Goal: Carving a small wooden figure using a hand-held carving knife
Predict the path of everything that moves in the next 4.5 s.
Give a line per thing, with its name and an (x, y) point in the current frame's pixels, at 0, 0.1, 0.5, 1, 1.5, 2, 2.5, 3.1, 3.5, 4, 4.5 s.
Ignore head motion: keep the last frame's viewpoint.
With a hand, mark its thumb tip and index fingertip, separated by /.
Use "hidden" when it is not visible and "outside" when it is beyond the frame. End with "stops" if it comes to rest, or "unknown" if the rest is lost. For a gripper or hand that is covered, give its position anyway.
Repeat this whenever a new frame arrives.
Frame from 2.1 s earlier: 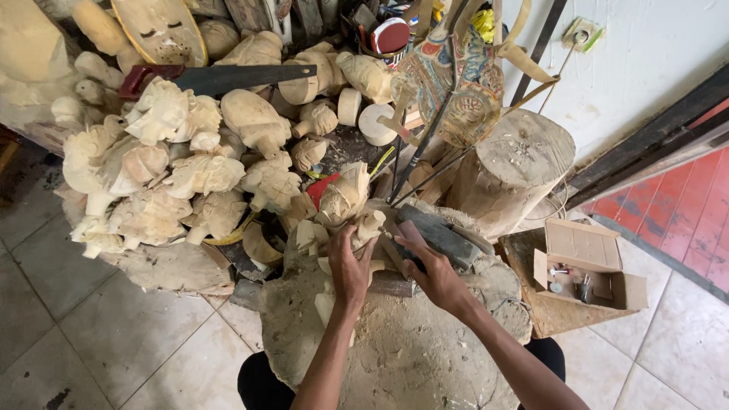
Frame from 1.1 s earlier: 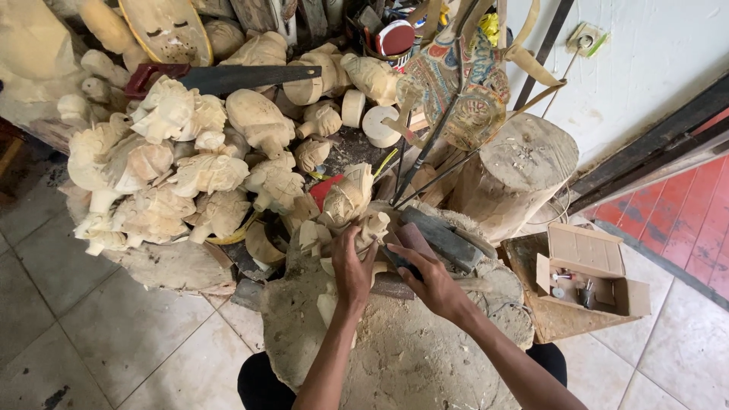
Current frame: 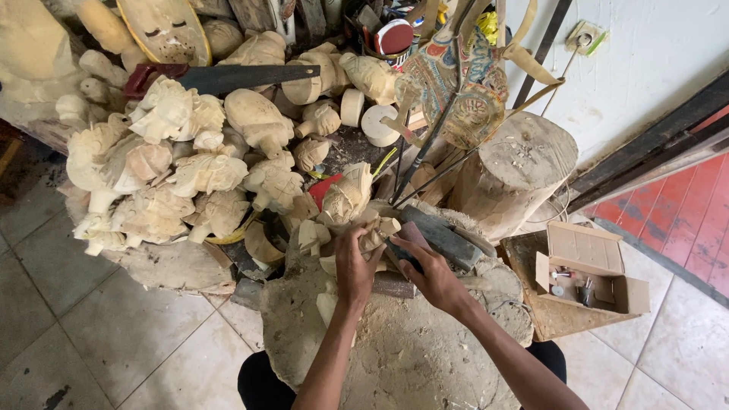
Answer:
right hand: (403, 263)/(390, 237) (402, 266)/(390, 241) (405, 269)/(390, 246) (403, 276)/(390, 253) (407, 270)/(396, 247) (405, 269)/(392, 243) (404, 269)/(391, 243) (403, 269)/(391, 243) (403, 271)/(390, 245) (412, 268)/(398, 242) (410, 266)/(400, 243)

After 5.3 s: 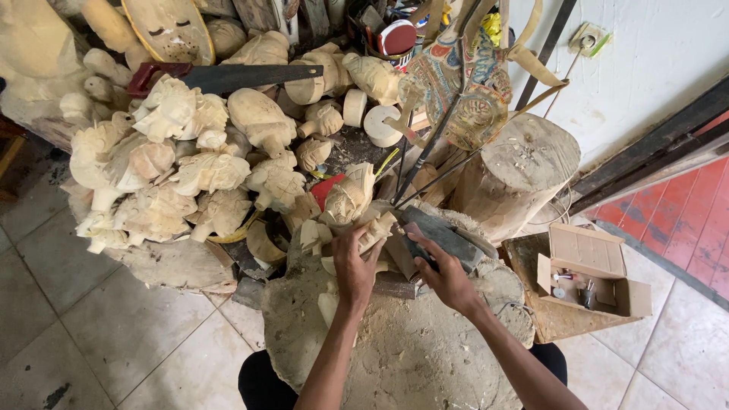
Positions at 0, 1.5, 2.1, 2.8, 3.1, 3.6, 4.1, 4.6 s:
dark-handled carving knife: (418, 251) (412, 251) (411, 252) (421, 239) (435, 221) (431, 233) (425, 245) (423, 244)
small pale rough-cut wooden head: (328, 306) (328, 306) (349, 304) (385, 241) (397, 223) (398, 231) (389, 235) (383, 237)
left hand: (387, 242)/(367, 230) (369, 242)/(354, 231) (377, 319)/(337, 264) (402, 263)/(363, 206) (420, 237)/(380, 188) (416, 240)/(382, 226) (401, 247)/(373, 233) (395, 259)/(363, 239)
right hand: (422, 262)/(413, 238) (414, 261)/(402, 238) (410, 262)/(397, 240) (419, 252)/(414, 227) (434, 227)/(429, 200) (432, 246)/(422, 222) (424, 261)/(411, 237) (423, 256)/(410, 230)

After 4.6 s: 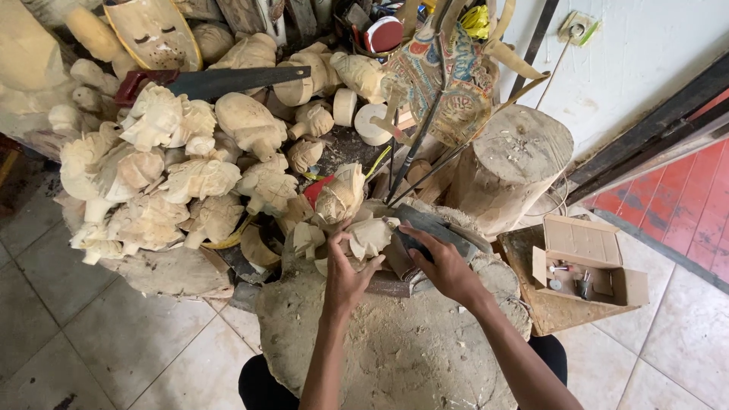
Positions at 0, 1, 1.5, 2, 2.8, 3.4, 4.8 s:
small pale rough-cut wooden head: (370, 237) (380, 229) (375, 225) (375, 225) (376, 229) (375, 229) (384, 227)
left hand: (385, 258)/(353, 240) (398, 250)/(369, 224) (386, 240)/(366, 223) (388, 240)/(366, 224) (389, 245)/(373, 230) (388, 247)/(375, 232) (389, 246)/(363, 215)
right hand: (412, 255)/(399, 228) (412, 254)/(399, 229) (408, 255)/(396, 229) (403, 256)/(391, 229) (412, 252)/(398, 228) (417, 251)/(401, 226) (423, 256)/(417, 225)

